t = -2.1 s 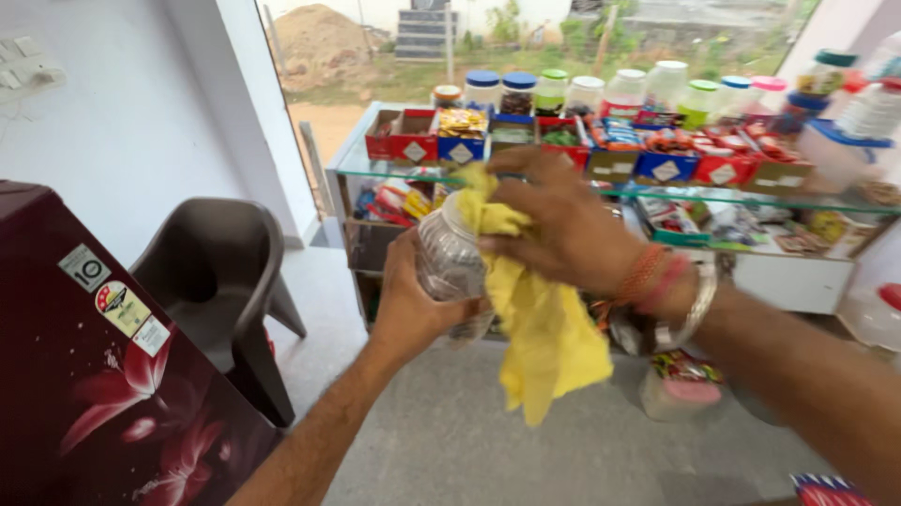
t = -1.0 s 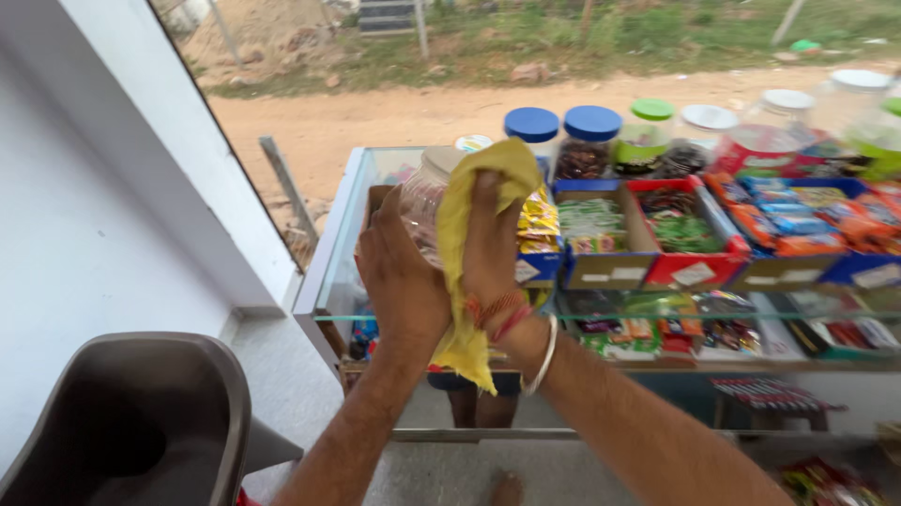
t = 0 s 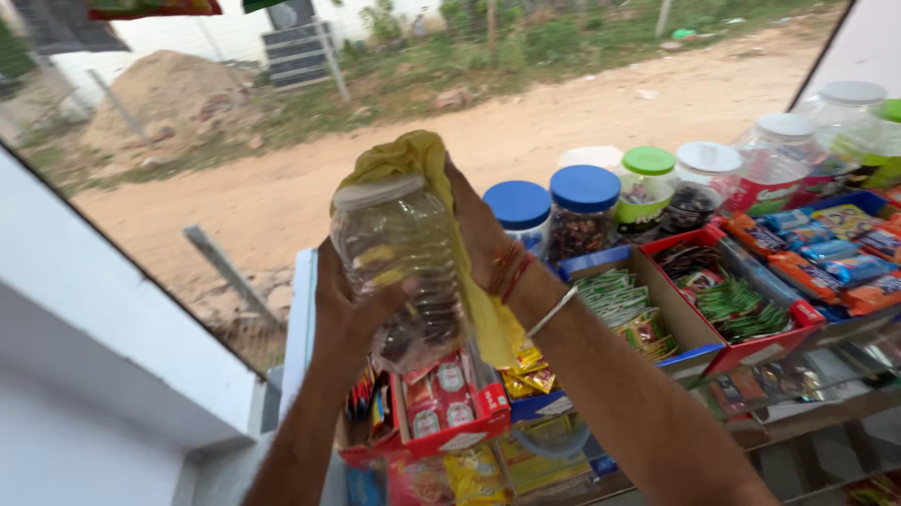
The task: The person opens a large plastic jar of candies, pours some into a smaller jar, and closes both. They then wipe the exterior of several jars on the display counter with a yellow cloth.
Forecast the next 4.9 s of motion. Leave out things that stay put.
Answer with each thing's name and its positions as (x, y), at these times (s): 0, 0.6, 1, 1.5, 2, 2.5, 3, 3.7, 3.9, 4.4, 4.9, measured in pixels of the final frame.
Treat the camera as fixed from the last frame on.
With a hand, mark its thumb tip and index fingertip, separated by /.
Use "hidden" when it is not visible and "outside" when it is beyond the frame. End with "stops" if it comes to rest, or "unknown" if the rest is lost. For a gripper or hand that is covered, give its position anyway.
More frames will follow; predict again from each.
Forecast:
yellow cloth: (453, 232) (426, 258) (417, 252) (397, 275) (427, 310) (446, 277) (418, 298) (431, 357) (454, 330) (452, 316) (447, 287)
clear ribbed jar with white lid: (397, 267) (371, 247) (365, 224) (340, 216) (377, 224) (376, 261) (362, 217) (382, 218) (395, 221) (390, 235) (392, 261)
left hand: (415, 278)/(360, 222) (362, 244)/(332, 206) (409, 257)/(324, 187) (366, 240)/(325, 185) (383, 247)/(327, 197) (368, 255)/(354, 212) (347, 225)/(331, 192) (423, 263)/(337, 215) (424, 255)/(354, 215) (397, 258)/(363, 227) (391, 277)/(374, 234)
right hand: (438, 166)/(400, 171) (413, 173)/(412, 159) (423, 177)/(426, 151) (411, 227)/(420, 187) (427, 244)/(450, 202) (415, 191)/(404, 173) (456, 222)/(430, 235) (442, 246)/(400, 246) (445, 249)/(422, 247) (439, 245)/(433, 223) (415, 217)/(433, 178)

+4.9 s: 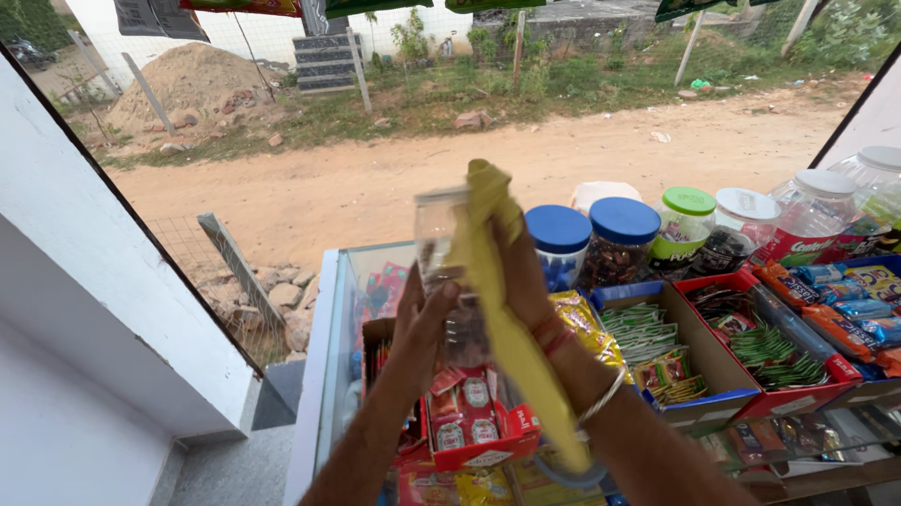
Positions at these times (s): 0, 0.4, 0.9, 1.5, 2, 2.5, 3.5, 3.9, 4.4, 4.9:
yellow cloth: (500, 302) (491, 335) (472, 359) (446, 298) (364, 269) (376, 371) (493, 253) (530, 280) (532, 287) (563, 300)
clear ribbed jar with white lid: (450, 270) (442, 247) (436, 246) (377, 247) (316, 235) (291, 261) (346, 245) (401, 260) (410, 273) (427, 280)
left hand: (453, 286)/(432, 240) (434, 285)/(420, 236) (430, 285)/(399, 223) (404, 304)/(369, 243) (346, 283)/(320, 246) (298, 306)/(293, 252) (367, 274)/(312, 238) (425, 280)/(366, 243) (422, 283)/(383, 233) (434, 292)/(413, 248)
right hand: (477, 228)/(497, 191) (517, 253)/(482, 236) (492, 259)/(445, 261) (465, 243)/(454, 238) (370, 291)/(393, 232) (367, 271)/(348, 267) (519, 198)/(508, 201) (560, 228)/(548, 229) (562, 235)/(551, 235) (601, 243)/(591, 241)

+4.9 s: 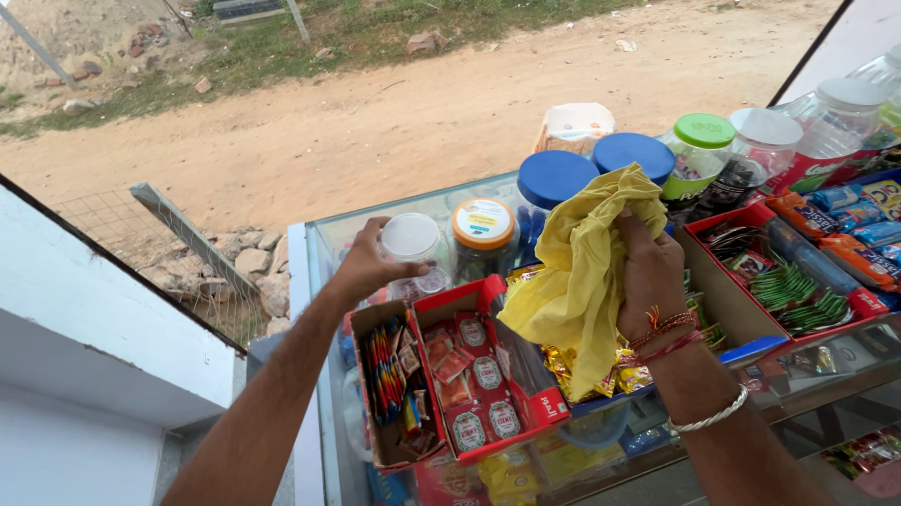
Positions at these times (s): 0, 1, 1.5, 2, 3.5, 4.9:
yellow cloth: (580, 274) (615, 297) (591, 283) (540, 298) (570, 321) (533, 320)
clear ribbed jar with white lid: (414, 257) (424, 277) stops
small jar with orange-rimmed lid: (481, 242) (488, 241) (478, 152) (509, 222) (534, 232) (525, 229)
left hand: (426, 273)/(392, 222) (496, 251)/(475, 197) (481, 156)/(429, 74) (533, 240)/(470, 145) (518, 281)/(503, 125) (543, 266)/(477, 151)
right hand: (624, 206)/(608, 203) (674, 232)/(651, 224) (637, 221)/(619, 215) (557, 140)/(519, 138) (574, 196)/(548, 163) (536, 237)/(565, 175)

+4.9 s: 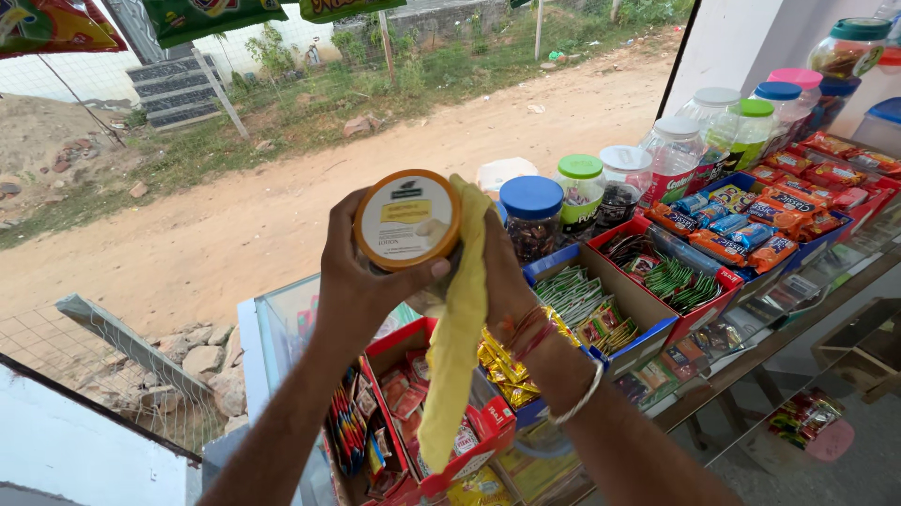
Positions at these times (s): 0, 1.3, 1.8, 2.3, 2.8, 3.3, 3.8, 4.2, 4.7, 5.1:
yellow cloth: (458, 323) (457, 304) (491, 332) (460, 320) (464, 336) (473, 338) (445, 350) (521, 288) (449, 266) (460, 304)
small jar with orange-rimmed lid: (414, 239) (405, 225) (418, 242) (404, 240) (401, 265) (405, 237) (405, 202) (369, 207) (384, 228) (396, 229)
left hand: (441, 269)/(382, 195) (438, 248)/(370, 197) (430, 272)/(386, 169) (429, 270)/(373, 185) (409, 257)/(375, 197) (402, 229)/(353, 186) (429, 229)/(349, 176) (378, 208)/(301, 173) (382, 227)/(350, 197) (402, 238)/(364, 203)
right hand: (445, 256)/(460, 207) (474, 231)/(478, 205) (476, 222)/(463, 200) (461, 228)/(452, 201) (453, 252)/(454, 221) (460, 241)/(459, 216) (450, 237)/(408, 249) (477, 255)/(495, 204) (456, 207)/(448, 155) (462, 144)/(425, 158)

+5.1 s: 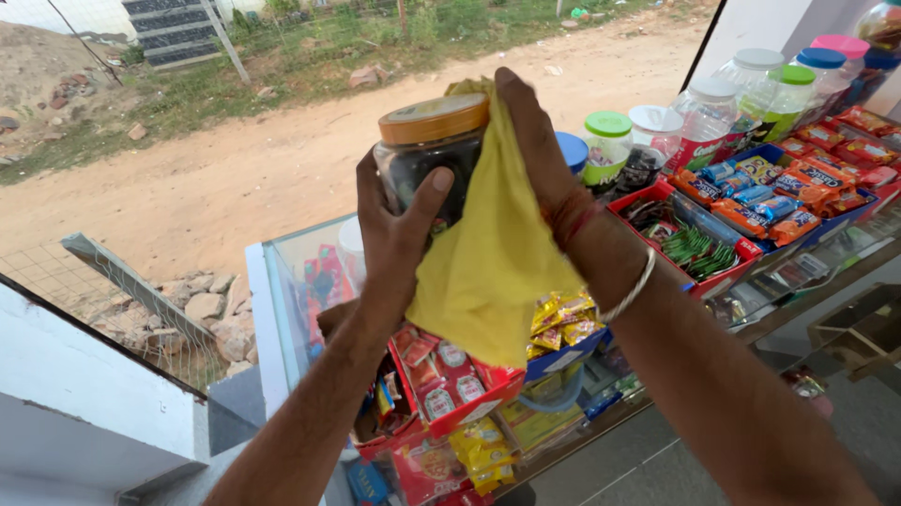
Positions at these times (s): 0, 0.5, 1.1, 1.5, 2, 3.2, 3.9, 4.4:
yellow cloth: (489, 253) (439, 283) (453, 260) (496, 304) (475, 309) (522, 285) (486, 269) (456, 277)
small jar with orange-rimmed lid: (434, 166) (426, 168) (435, 151) (436, 189) (430, 182) (436, 130) (417, 200) (404, 218)
left hand: (442, 173)/(400, 137) (414, 167)/(382, 127) (443, 198)/(398, 121) (447, 203)/(402, 137) (383, 179)/(399, 129) (466, 211)/(359, 122) (453, 244)/(390, 146) (418, 237)/(373, 162)
right hand: (509, 78)/(465, 95) (483, 161)/(462, 146) (524, 115)/(496, 75) (502, 97)/(473, 94) (530, 150)/(455, 171) (537, 182)/(493, 173) (428, 162)/(412, 132) (396, 192)/(408, 118)

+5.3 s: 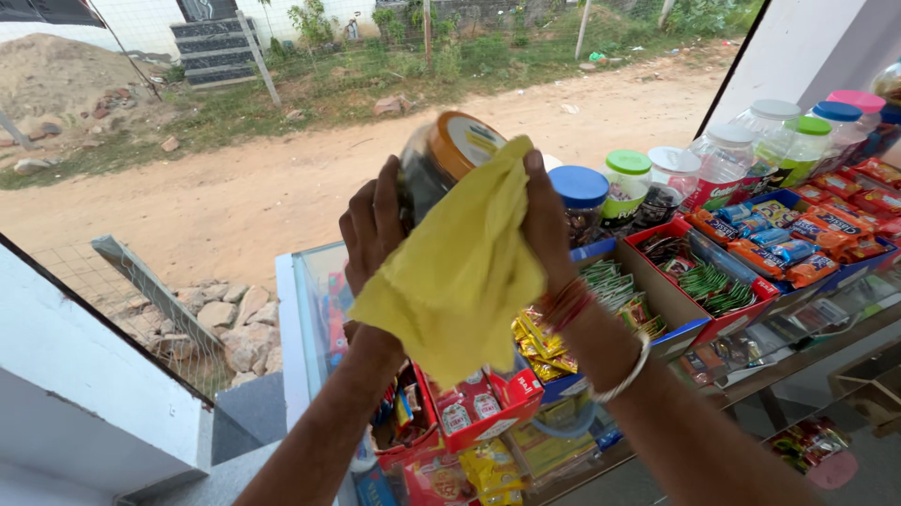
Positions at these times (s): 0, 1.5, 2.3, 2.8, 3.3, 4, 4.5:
yellow cloth: (453, 274) (514, 283) (544, 297) (545, 293) (523, 297) (539, 291) (578, 263)
small jar with orange-rimmed lid: (450, 169) (471, 177) (462, 181) (452, 228) (449, 254) (438, 256) (429, 254)
left hand: (446, 225)/(399, 158) (496, 199)/(418, 123) (491, 167)/(425, 129) (475, 221)/(426, 191) (465, 265)/(428, 233) (454, 264)/(417, 226) (519, 229)/(460, 185)
right hand: (532, 158)/(481, 163) (555, 198)/(537, 187) (574, 230)/(554, 241) (581, 235)/(565, 238) (553, 243)/(539, 247) (583, 240)/(571, 245) (612, 262)/(624, 233)

